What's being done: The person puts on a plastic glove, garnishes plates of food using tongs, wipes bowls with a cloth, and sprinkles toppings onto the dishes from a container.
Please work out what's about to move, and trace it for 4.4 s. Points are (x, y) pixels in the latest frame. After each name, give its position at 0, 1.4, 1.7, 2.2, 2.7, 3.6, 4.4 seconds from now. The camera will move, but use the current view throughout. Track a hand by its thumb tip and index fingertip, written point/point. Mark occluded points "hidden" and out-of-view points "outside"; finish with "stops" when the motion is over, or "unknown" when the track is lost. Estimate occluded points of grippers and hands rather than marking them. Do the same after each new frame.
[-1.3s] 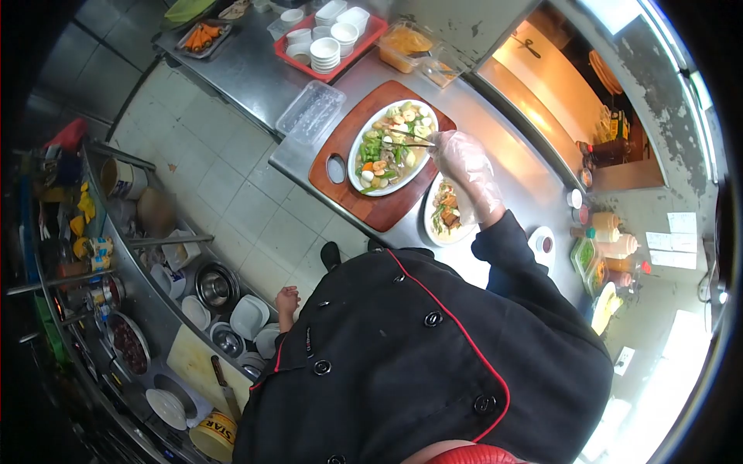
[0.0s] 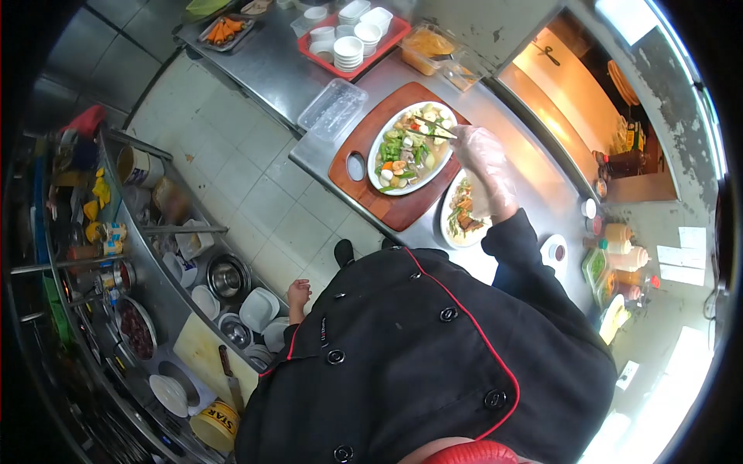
metal tongs: (434, 130) (428, 120) (425, 122) (422, 152) (461, 135) (455, 133) (455, 218)
right hand: (456, 140)/(458, 140) (446, 130)/(448, 133) (445, 126)/(447, 129) (445, 156)/(449, 159) (479, 146)/(482, 143) (476, 144)/(476, 142) (473, 246)/(465, 243)

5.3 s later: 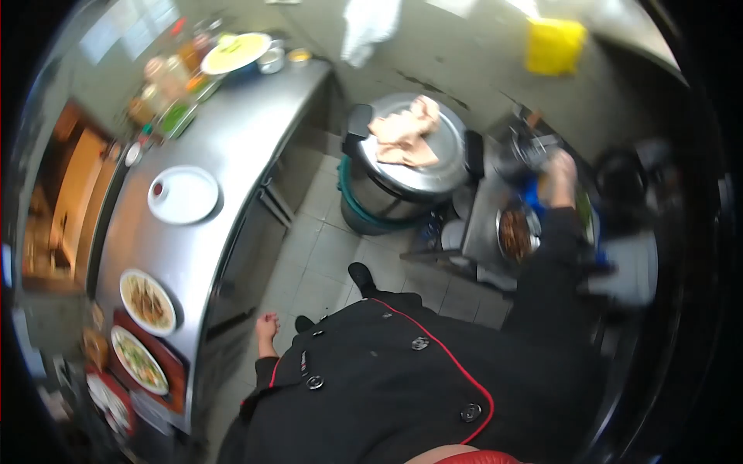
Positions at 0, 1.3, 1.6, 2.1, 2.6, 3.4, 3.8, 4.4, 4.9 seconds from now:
peach wiping cloth: (404, 132) (393, 136) (396, 139) (389, 146) (389, 146) hidden hidden hidden hidden
left hand: (274, 316)/(276, 314) (316, 358)/(315, 354) (318, 362)/(319, 361) (308, 380)/(304, 380) (300, 388)/(298, 388) (308, 339)/(304, 339) (289, 340)/(287, 342) (282, 334)/(281, 334) (270, 324)/(268, 325)
right hand: (548, 160)/(553, 160) (386, 132)/(388, 127) (346, 160)/(347, 149) (301, 249)/(297, 248) (266, 232)/(269, 226) (195, 78)/(193, 82) (197, 80)/(191, 82) (197, 86)/(195, 88) (189, 72)/(188, 69)

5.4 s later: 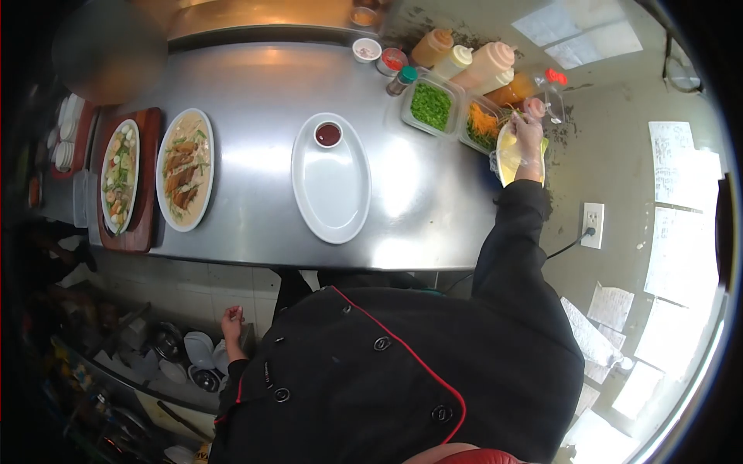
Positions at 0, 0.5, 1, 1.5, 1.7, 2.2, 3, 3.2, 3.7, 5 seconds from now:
bunch of sliced green garnish: (514, 115) (465, 94) (173, 189) (174, 164) (182, 143) (173, 159) (161, 166) (166, 175) (152, 166) (378, 92)
left hand: (239, 307)/(237, 307) (227, 312)/(227, 313) (263, 344)/(266, 343) (266, 349)/(268, 347) (254, 347)/(257, 345) (278, 350)/(282, 350) (274, 351)/(274, 350) (266, 349)/(265, 348) (265, 345)/(265, 345) (245, 321)/(245, 319)
right hand: (513, 113)/(512, 116) (469, 94)/(467, 86) (170, 188)/(174, 182) (170, 161)/(183, 153) (176, 144)/(187, 133) (170, 156)/(184, 148) (178, 164)/(163, 170) (177, 164)/(170, 172) (157, 167)/(153, 164) (387, 82)/(386, 78)

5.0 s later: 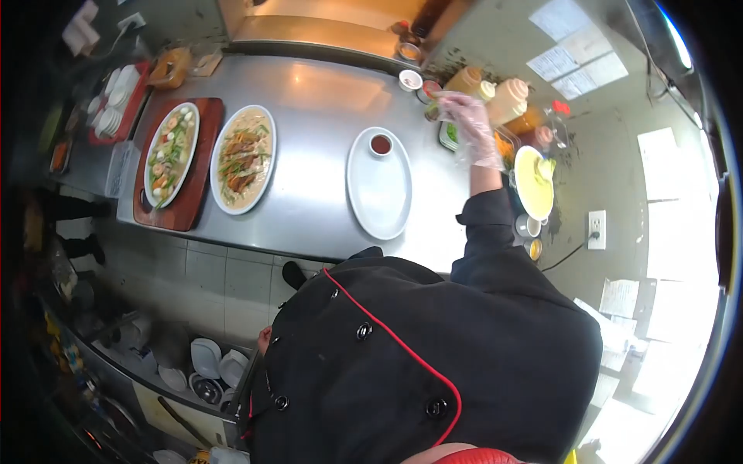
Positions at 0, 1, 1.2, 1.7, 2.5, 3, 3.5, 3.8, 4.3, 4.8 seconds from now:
left hand: (268, 324)/(268, 323) (275, 327)/(275, 322) (271, 312)/(274, 313) (278, 328)/(271, 325) (246, 296)/(217, 316) (206, 287)/(196, 301) (215, 276)/(208, 270) (199, 282)/(189, 268) (241, 288)/(236, 279) (285, 362)/(286, 361)
right hand: (441, 101)/(439, 100) (325, 182)/(325, 159) (274, 255)/(260, 252) (255, 280)/(257, 279) (253, 241)/(241, 184) (266, 250)/(265, 172) (265, 230)/(250, 194) (255, 215)/(246, 177) (261, 251)/(246, 258) (266, 333)/(274, 328)

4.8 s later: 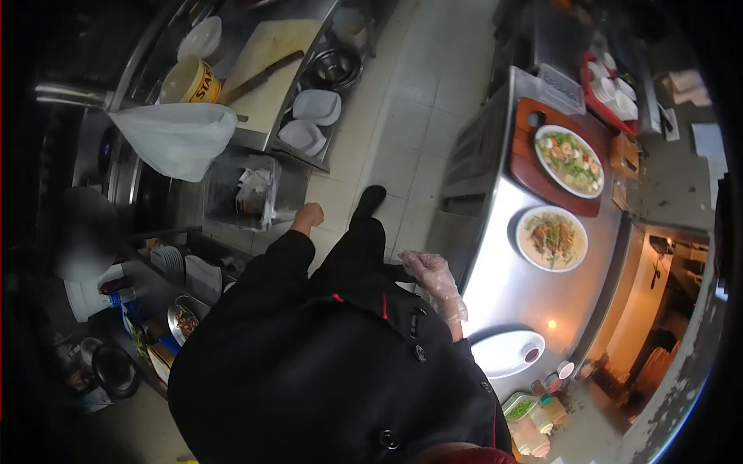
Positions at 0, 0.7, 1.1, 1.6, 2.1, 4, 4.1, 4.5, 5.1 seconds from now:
stack of white leaf-shaped bowls: (302, 137) (302, 137) (300, 141) (304, 135) (341, 132) (239, 205) (244, 209) (326, 220) (429, 436)
left hand: (321, 214)/(321, 213) (316, 150)/(319, 153) (308, 149)/(308, 152) (305, 140)/(305, 143) (339, 155)/(334, 154) (228, 215)/(230, 212) (232, 225)/(229, 217) (280, 229)/(292, 224) (433, 404)/(447, 403)
right hand: (414, 257)/(411, 259) (385, 181)/(381, 183) (377, 183)/(374, 184) (378, 182)/(375, 185) (404, 173)/(400, 178) (379, 292)/(383, 293) (379, 303)/(382, 304) (387, 357)/(387, 357) outside

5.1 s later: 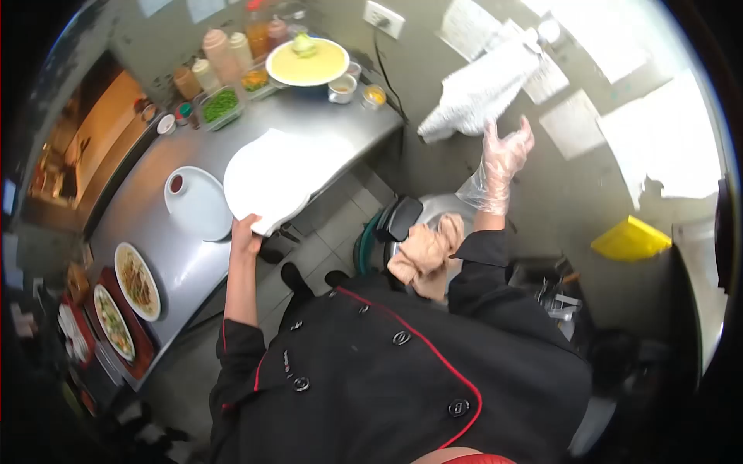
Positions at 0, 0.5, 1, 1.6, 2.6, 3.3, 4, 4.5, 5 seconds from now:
peach wiping cloth: (427, 253) (405, 254) (237, 156) (245, 172) (252, 173) (247, 172) (245, 153) (245, 170) (234, 172)
stack of white leaf-shaped bowls: (273, 180) (263, 164) (245, 167) (236, 168) (238, 163) (238, 163) (240, 171) (212, 197) (237, 192)
white oval plate: (199, 203) (199, 203) (199, 203) (199, 203) (184, 208) (165, 226) (158, 238) stops
small cup of red sauce: (176, 184) (176, 184) (176, 184) (176, 184) (162, 192) (144, 208) (140, 215) stops
left hand: (257, 218)/(252, 198) (262, 195)/(260, 182) (247, 191)/(230, 183) (219, 183)/(222, 173) (218, 206)/(204, 189) (195, 228)/(183, 210) (260, 213)/(222, 194) (233, 191)/(206, 171) (260, 210)/(222, 191)
right hand: (489, 126)/(524, 122) (405, 247)/(435, 220) (247, 156)/(245, 134) (250, 151)/(250, 157) (255, 174)/(254, 174) (245, 170)/(248, 175) (246, 170)/(236, 132) (241, 170)/(229, 156) (241, 174)/(232, 160)

